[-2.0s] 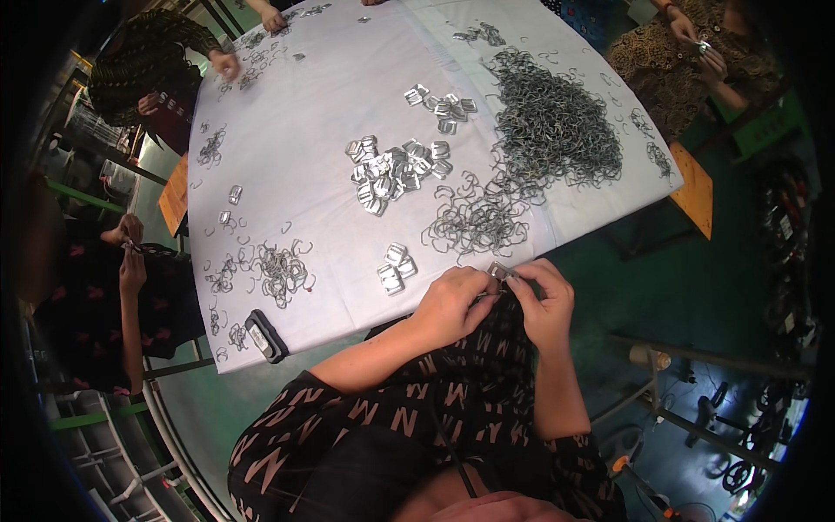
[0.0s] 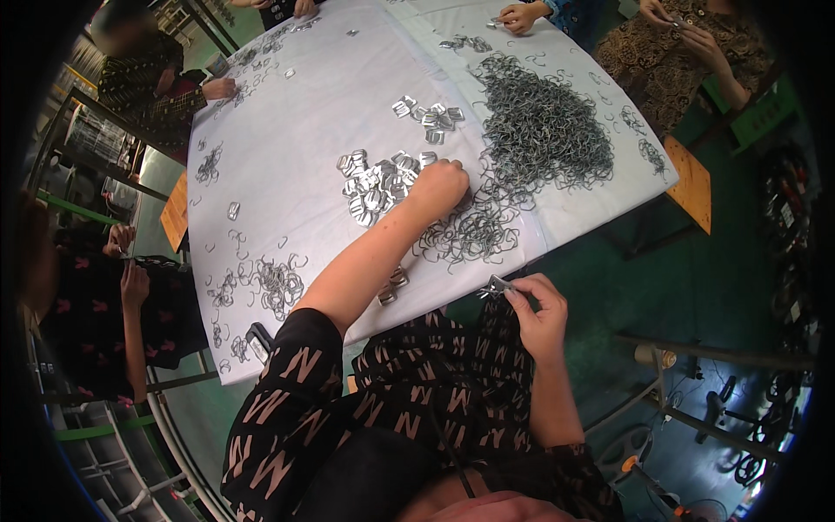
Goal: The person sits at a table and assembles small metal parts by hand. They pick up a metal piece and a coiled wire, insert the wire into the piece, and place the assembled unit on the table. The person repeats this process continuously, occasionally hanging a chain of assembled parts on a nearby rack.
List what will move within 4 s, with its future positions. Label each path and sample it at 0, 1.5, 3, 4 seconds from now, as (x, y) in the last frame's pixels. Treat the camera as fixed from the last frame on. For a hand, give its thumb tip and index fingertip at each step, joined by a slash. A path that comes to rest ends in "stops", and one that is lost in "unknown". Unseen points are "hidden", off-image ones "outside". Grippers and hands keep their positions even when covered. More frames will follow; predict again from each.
long chain of metal buckles and wire hooks: hidden (464, 312) (493, 283) (501, 288)
left hand: (451, 186)/(450, 185) (475, 315)/(474, 308) (471, 277)/(472, 270) (490, 296)/(489, 289)

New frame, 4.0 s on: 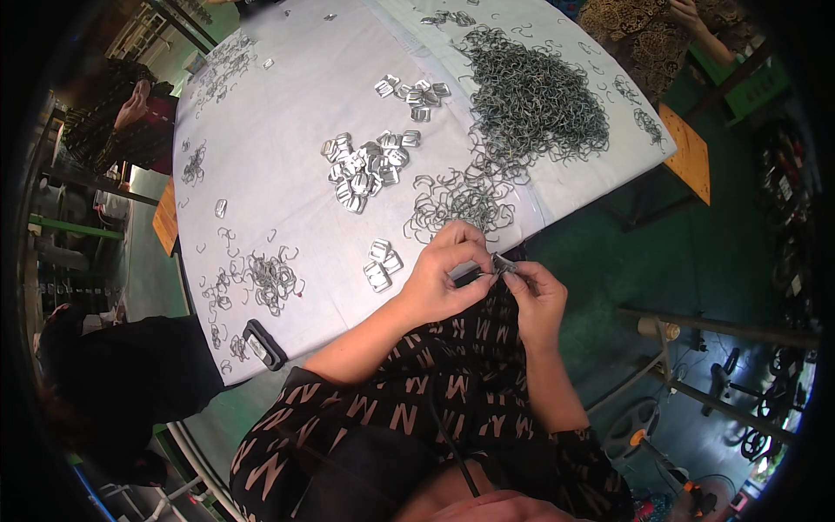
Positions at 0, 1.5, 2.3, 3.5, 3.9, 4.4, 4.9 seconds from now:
long chain of metal buckles and wire hooks: (498, 268) (484, 261) (499, 273) (518, 277) (508, 278) (487, 268) (480, 274)
small heap of curved wire hooks: (459, 205) (459, 205) (459, 205) (443, 206) (437, 193) stops
left hand: (487, 278)/(485, 270) (470, 285)/(467, 278) (481, 293)/(484, 281) (450, 194)/(453, 191) (465, 189)/(462, 186) (465, 264)/(463, 256) (472, 282)/(470, 273)
right hand: (504, 274)/(509, 269) (490, 248)/(487, 239) (501, 280)/(508, 269) (522, 282)/(529, 274) (514, 282)/(521, 276) (490, 274)/(500, 269) (481, 286)/(494, 275)

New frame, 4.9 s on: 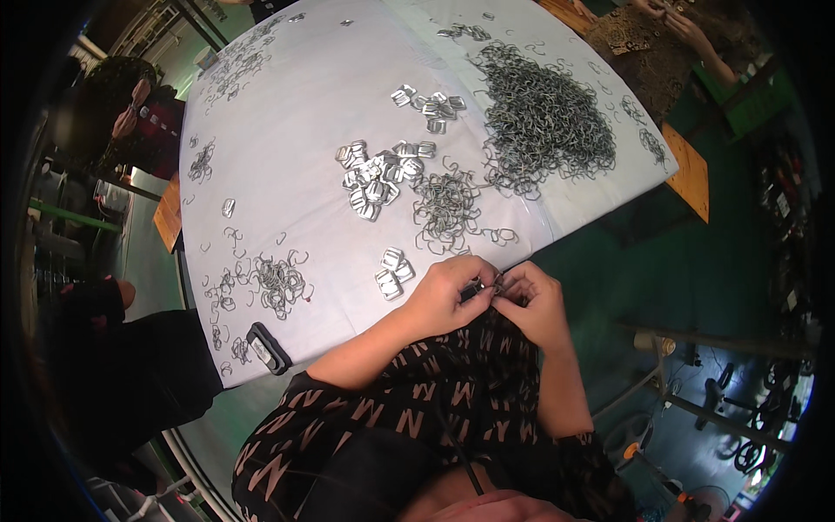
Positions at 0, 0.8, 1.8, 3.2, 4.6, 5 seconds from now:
long chain of metal buckles and wire hooks: (493, 286) (465, 304) (511, 271) (515, 271) (734, 396) (713, 508)
left hand: (486, 293)/(485, 284) (469, 303)/(466, 296) (479, 223)/(481, 217) (524, 266)/(523, 261) (497, 237)/(496, 227) (492, 230)/(491, 222)
right hand: (493, 297)/(506, 287) (427, 176)/(433, 161) (530, 269)/(531, 268) (520, 279)/(530, 268) unknown

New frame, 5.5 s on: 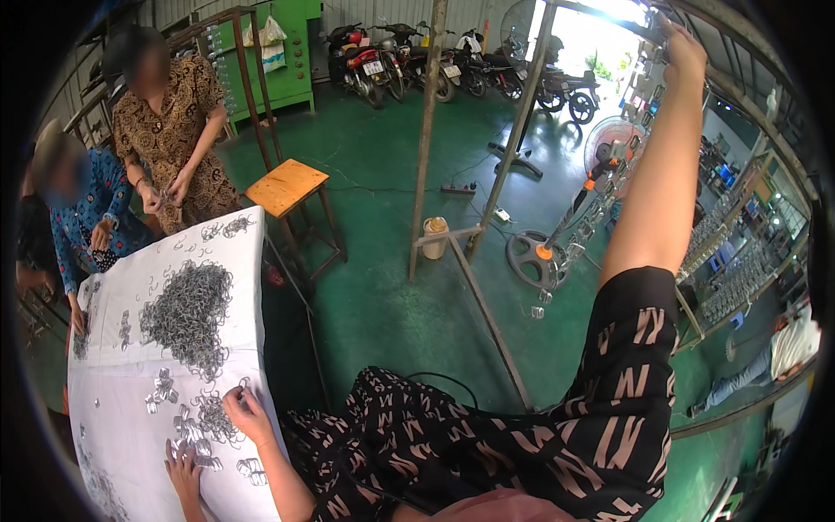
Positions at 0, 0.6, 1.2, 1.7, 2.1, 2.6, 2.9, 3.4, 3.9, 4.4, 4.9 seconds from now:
long chain of metal buckles and wire hooks: (596, 202) (612, 187) (610, 200) (610, 200) (610, 200) (610, 200) (610, 200) hidden hidden hidden hidden
short chain of metal buckles and wire hooks: hidden hidden hidden hidden (541, 291) (444, 321) (315, 374) (254, 422) (239, 442) (222, 449) (203, 413)
left hand: (245, 390)/(241, 391) (244, 391)/(239, 391) (241, 391)/(238, 392) (240, 392)/(238, 392) (240, 392)/(239, 393) (235, 396)/(233, 396) (247, 400)/(244, 397) (257, 428)/(250, 426) (243, 451)/(236, 450) (222, 453)/(218, 451) (205, 432)/(200, 429)
right hand: (660, 21)/(659, 23) (669, 27)/(667, 30) (650, 235)/(649, 238) (541, 294)/(548, 290) (534, 289)/(538, 289) (441, 325)/(441, 320) (317, 381)/(316, 375) (278, 426)/(261, 403) (228, 438)/(210, 426) (205, 426)/(205, 424) (208, 405)/(207, 401)

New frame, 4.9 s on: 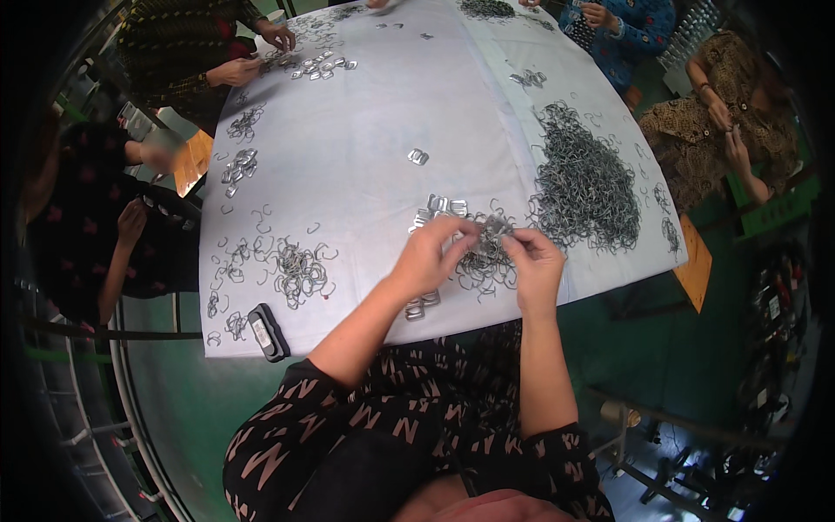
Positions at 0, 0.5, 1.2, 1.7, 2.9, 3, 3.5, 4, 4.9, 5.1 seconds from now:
short chain of metal buckles and wire hooks: (491, 232) (570, 233) (562, 236) (505, 230) (471, 197) (477, 196) (532, 185) (532, 193) (460, 162) (435, 164)
left hand: (466, 237)/(469, 228) (476, 211)/(475, 209) (520, 235)/(519, 233) (496, 221)/(494, 217) (457, 201)/(454, 201) (465, 203)/(462, 201) (473, 194)/(474, 193) (472, 193)/(473, 188) (459, 144)/(454, 142) (440, 131)/(437, 131)
right hand: (501, 240)/(506, 237) (573, 243)/(577, 240) (564, 244)/(567, 242) (507, 238)/(510, 234) (481, 183)/(483, 185) (485, 182)/(487, 183) (545, 172)/(545, 173) (548, 183)/(549, 178) (489, 193)/(490, 183) (450, 228)/(447, 215)

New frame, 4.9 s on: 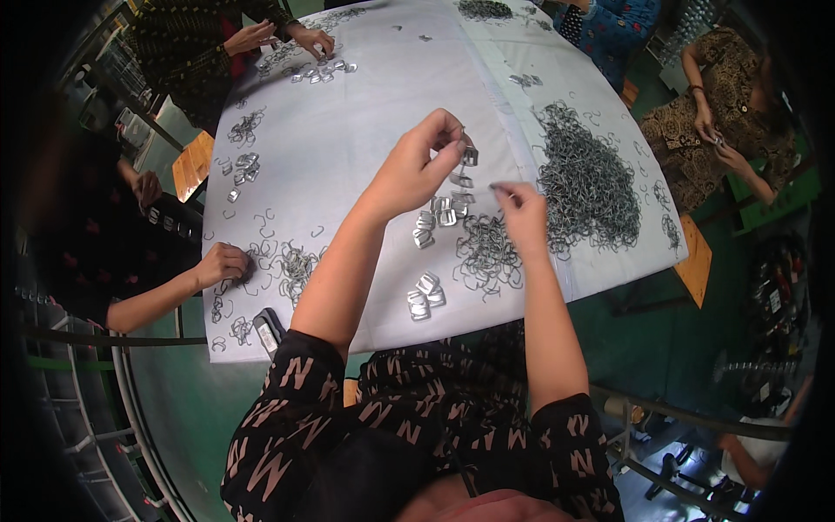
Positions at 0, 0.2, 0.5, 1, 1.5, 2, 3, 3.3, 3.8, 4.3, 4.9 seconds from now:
short chain of metal buckles and wire hooks: (465, 164) (440, 167) (448, 177) (530, 191) (595, 204) (622, 216) (495, 197) (477, 183) (477, 193) (543, 200) (629, 275)
left hand: (463, 146)/(458, 145) (445, 135)/(442, 134) (453, 149)/(447, 149) (525, 196)/(519, 188) (536, 177)/(533, 175) (511, 208)/(508, 206) (493, 175)/(488, 171) (473, 159)/(468, 153) (468, 173)/(466, 168) (532, 211)/(531, 200) (441, 216)/(438, 183)
right hand: (491, 195)/(492, 184) (453, 230)/(450, 216) (470, 198)/(471, 197) (538, 177)/(535, 176) (620, 197)/(616, 193) (642, 211)/(639, 208) (516, 187)/(513, 181) (494, 202)/(499, 192) (501, 176)/(498, 181) (568, 179)/(561, 177) (673, 271)/(669, 263)

